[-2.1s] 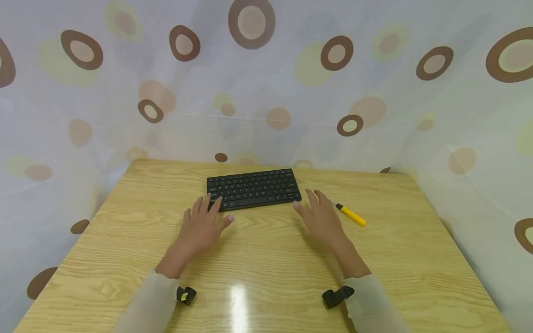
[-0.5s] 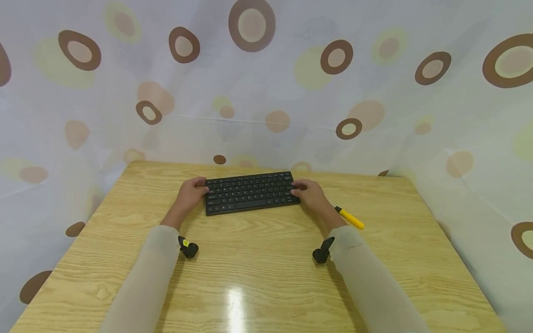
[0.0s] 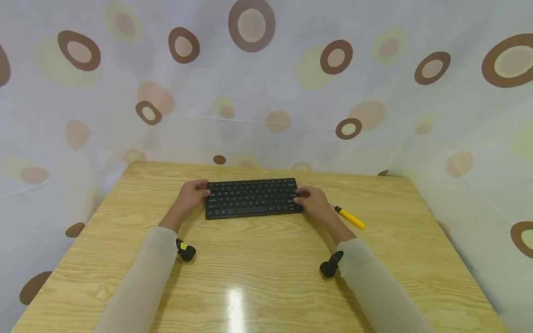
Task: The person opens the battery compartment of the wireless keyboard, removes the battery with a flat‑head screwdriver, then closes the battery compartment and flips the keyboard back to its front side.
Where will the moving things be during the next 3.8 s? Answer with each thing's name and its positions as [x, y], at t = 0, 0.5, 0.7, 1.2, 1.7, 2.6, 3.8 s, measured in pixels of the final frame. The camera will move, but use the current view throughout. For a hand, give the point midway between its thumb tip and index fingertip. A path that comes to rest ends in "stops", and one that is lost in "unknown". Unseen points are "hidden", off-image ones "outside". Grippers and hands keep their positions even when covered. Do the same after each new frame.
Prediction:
black wireless keyboard: [253, 198] [258, 205] [261, 209] [269, 219] [274, 227] [276, 230] [266, 212]
left hand: [217, 185] [222, 190] [224, 193] [231, 199] [234, 206] [235, 208] [233, 179]
right hand: [300, 194] [307, 203] [310, 208] [320, 219] [325, 228] [330, 240] [317, 237]

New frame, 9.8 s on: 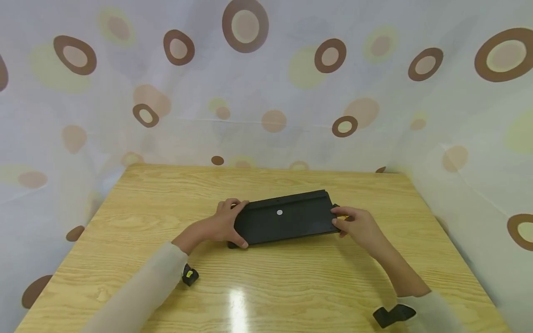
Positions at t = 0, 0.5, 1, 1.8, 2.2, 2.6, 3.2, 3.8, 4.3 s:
black wireless keyboard: [285, 219] [274, 225] [271, 228] stops
left hand: [256, 219] [247, 220] [245, 221] [287, 207] [303, 206] [307, 209] stops
right hand: [335, 214] [325, 226] [322, 233] [319, 209] stops

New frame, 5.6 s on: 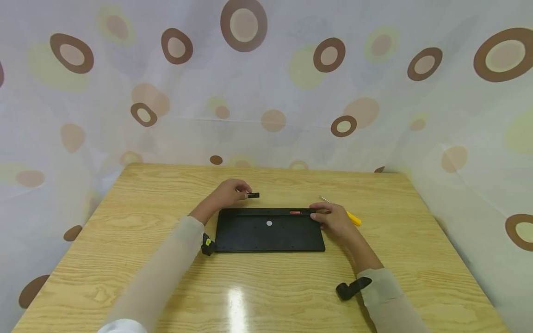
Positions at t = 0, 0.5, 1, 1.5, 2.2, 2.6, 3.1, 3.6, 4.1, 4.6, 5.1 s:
small black battery cover: [250, 195] [231, 197] stops
yellow-handled screwdriver: [351, 216] [351, 216] [351, 216] [351, 216] [351, 216] [351, 216] [351, 216] [351, 216] [351, 216] [351, 216] [341, 211]
left hand: [257, 193] [237, 194] [236, 194] [243, 191] [279, 204] [291, 206] [294, 209] stops
right hand: [315, 210] [315, 209] [315, 209] [315, 209] [315, 209] [315, 209] [315, 209] [315, 209] [337, 199] [354, 207] [354, 216]

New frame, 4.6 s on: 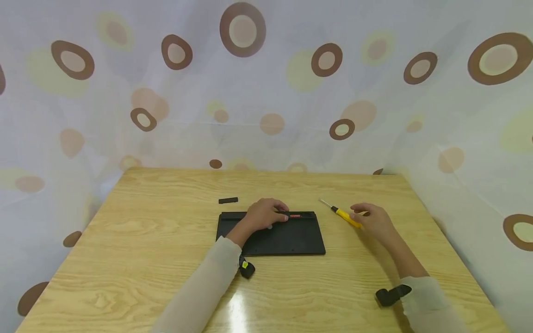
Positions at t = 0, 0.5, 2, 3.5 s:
yellow-handled screwdriver: [341, 213] [340, 213] [345, 205] [312, 199]
right hand: [353, 209] [353, 217] [359, 197] [317, 185]

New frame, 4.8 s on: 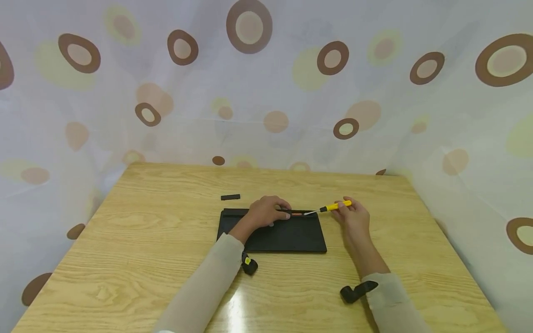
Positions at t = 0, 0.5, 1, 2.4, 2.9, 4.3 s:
yellow-handled screwdriver: [329, 208] [328, 209] [329, 208] [331, 220] [331, 226] [377, 233]
right hand: [344, 198] [345, 200] [346, 199] [342, 221] [343, 230] [381, 236]

